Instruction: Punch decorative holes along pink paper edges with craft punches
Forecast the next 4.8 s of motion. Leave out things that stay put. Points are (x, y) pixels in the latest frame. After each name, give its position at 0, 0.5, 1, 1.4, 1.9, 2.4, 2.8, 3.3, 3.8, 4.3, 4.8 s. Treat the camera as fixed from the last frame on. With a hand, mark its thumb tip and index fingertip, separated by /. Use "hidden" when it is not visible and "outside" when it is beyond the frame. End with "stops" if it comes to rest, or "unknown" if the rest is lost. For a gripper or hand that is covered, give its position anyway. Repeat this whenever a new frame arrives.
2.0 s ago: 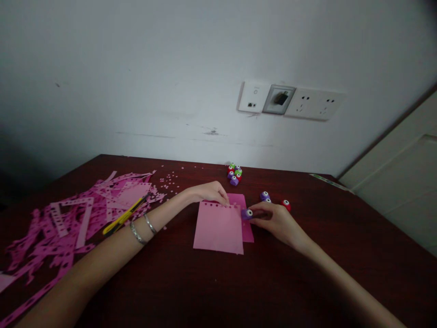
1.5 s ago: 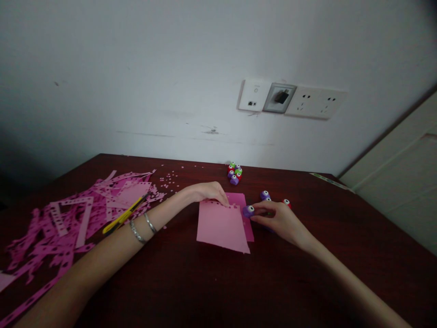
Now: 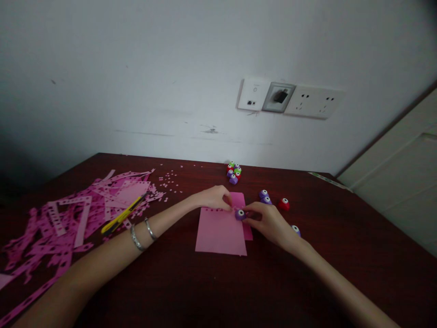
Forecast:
light pink paper sheet: (221, 231) (220, 232) (227, 238) stops
purple craft punch: (240, 215) (238, 216) (239, 216) (240, 218) (240, 219) (239, 218) (241, 216) (242, 216) (278, 202) (300, 219) (300, 220)
left hand: (233, 211)/(231, 208) (226, 231)/(220, 219) (234, 211)/(221, 210) (239, 207)/(228, 213) (243, 217)/(230, 220) (242, 213)/(230, 216) (229, 245)/(230, 217) (230, 247)/(229, 217) (232, 245)/(231, 216) (233, 220)/(228, 199) (229, 184)/(227, 181)
right hand: (245, 218)/(239, 213) (244, 220)/(238, 214) (244, 214)/(245, 214) (238, 212)/(251, 226) (233, 215)/(240, 224) unknown

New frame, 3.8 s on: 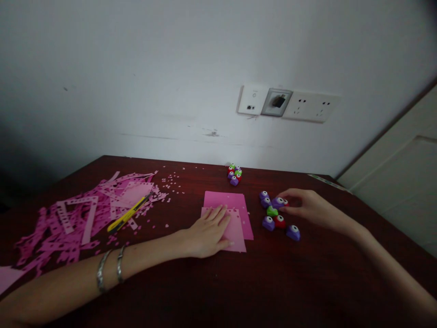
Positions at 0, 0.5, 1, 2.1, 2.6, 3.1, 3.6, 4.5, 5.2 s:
light pink paper sheet: (231, 231) (231, 231) (231, 231) (231, 231) (231, 231) (231, 231) (231, 231) (224, 225) (226, 215)
purple craft punch: (278, 202) (300, 220) (300, 220) hidden hidden (302, 217) hidden hidden hidden
purple craft punch: (234, 181) (234, 181) (234, 181) (234, 180) (237, 202) (240, 208) (253, 208) stops
left hand: (233, 244)/(232, 216) (234, 219)/(229, 200) (230, 185)/(228, 182) (235, 186)/(232, 183) (237, 209)/(235, 199) (241, 217)/(238, 206) (224, 210)/(221, 203) (212, 211)/(214, 209) (217, 204)/(214, 205)
right hand: (280, 208)/(276, 202) (303, 223)/(298, 219) (304, 216)/(299, 210) (287, 215)/(283, 216) (258, 209)/(252, 204) (246, 214)/(241, 207) (257, 214)/(254, 210) (260, 216)/(255, 212) (257, 215)/(251, 209)

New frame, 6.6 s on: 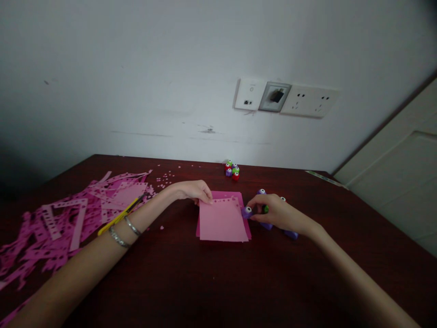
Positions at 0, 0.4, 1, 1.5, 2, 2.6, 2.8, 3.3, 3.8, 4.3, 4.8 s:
light pink paper sheet: (222, 220) (222, 221) (223, 221) (223, 221) (223, 221) (223, 222) (224, 222) (224, 222) (225, 224) (226, 229) (225, 229)
left hand: (214, 205)/(212, 206) (214, 206)/(212, 206) (215, 206)/(212, 207) (214, 206)/(212, 206) (214, 206)/(212, 207) (214, 206)/(213, 207) (215, 207)/(214, 208) (215, 207)/(214, 207) (216, 208)/(215, 209) (217, 213)/(214, 212) (220, 214)/(217, 207)

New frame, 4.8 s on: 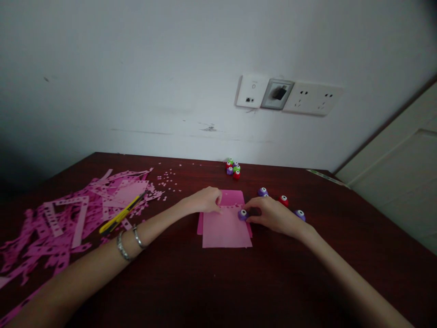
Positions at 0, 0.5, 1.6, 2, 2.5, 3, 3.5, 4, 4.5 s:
light pink paper sheet: (226, 227) (226, 237) stops
purple craft punch: (242, 215) (244, 216) (245, 218) (244, 218) (243, 216) (243, 217) (293, 192) (297, 201) (299, 203)
left hand: (221, 212)/(218, 205) (224, 207)/(218, 209) (252, 215)/(235, 219) (251, 213)/(234, 220) (238, 235)/(234, 209) unknown
right hand: (247, 218)/(240, 211) (248, 209)/(252, 213) (239, 212)/(252, 230) (238, 212)/(253, 229) (247, 219)/(248, 214) (247, 220)/(243, 215) (293, 196)/(293, 193) (298, 203)/(300, 200) (300, 194)/(299, 194)

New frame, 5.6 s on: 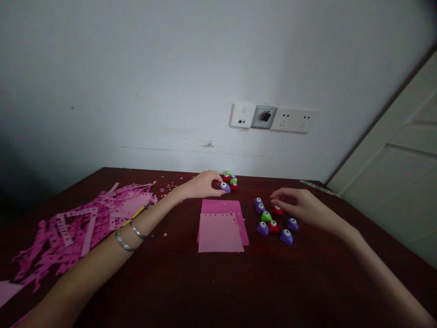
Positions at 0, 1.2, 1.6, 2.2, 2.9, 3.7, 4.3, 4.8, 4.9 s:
light pink paper sheet: (221, 232) (221, 232) (221, 232) (217, 228) (219, 222) (220, 225) (220, 227) stops
purple craft punch: (225, 188) (234, 221) (244, 221) (241, 223) (247, 222) (244, 224) stops
left hand: (225, 193)/(224, 189) (232, 230)/(235, 224) (213, 216)/(211, 212) (209, 223)/(210, 216) (210, 211)/(208, 212) (211, 213)/(209, 214) stops
right hand: (274, 202)/(271, 203) (238, 229)/(236, 223) (246, 227)/(245, 222) (242, 229)/(242, 225) (248, 227)/(248, 222) (247, 229)/(244, 223) stops

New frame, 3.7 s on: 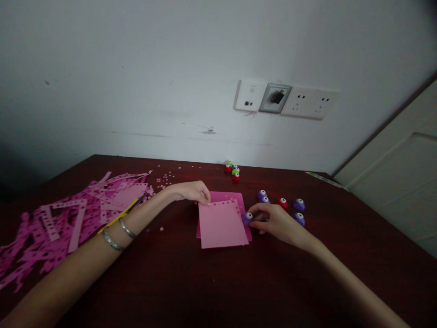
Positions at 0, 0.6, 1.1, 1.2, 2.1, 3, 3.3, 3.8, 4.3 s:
light pink paper sheet: (222, 224) (222, 225) (222, 226) (223, 226) (226, 229) (228, 235) stops
left hand: (211, 207)/(209, 207) (212, 208)/(209, 208) (211, 208)/(210, 209) (211, 208)/(210, 209) (215, 209)/(214, 210) (232, 209)/(224, 217) (242, 208)/(235, 222) (253, 220)/(237, 227) (252, 221)/(237, 227)
right hand: (250, 223)/(247, 217) (251, 225)/(247, 219) (251, 225)/(247, 218) (252, 225)/(247, 218) (249, 226)/(246, 219) (245, 214)/(257, 234) (241, 217)/(255, 238) (244, 220)/(254, 235) (246, 223)/(254, 232)

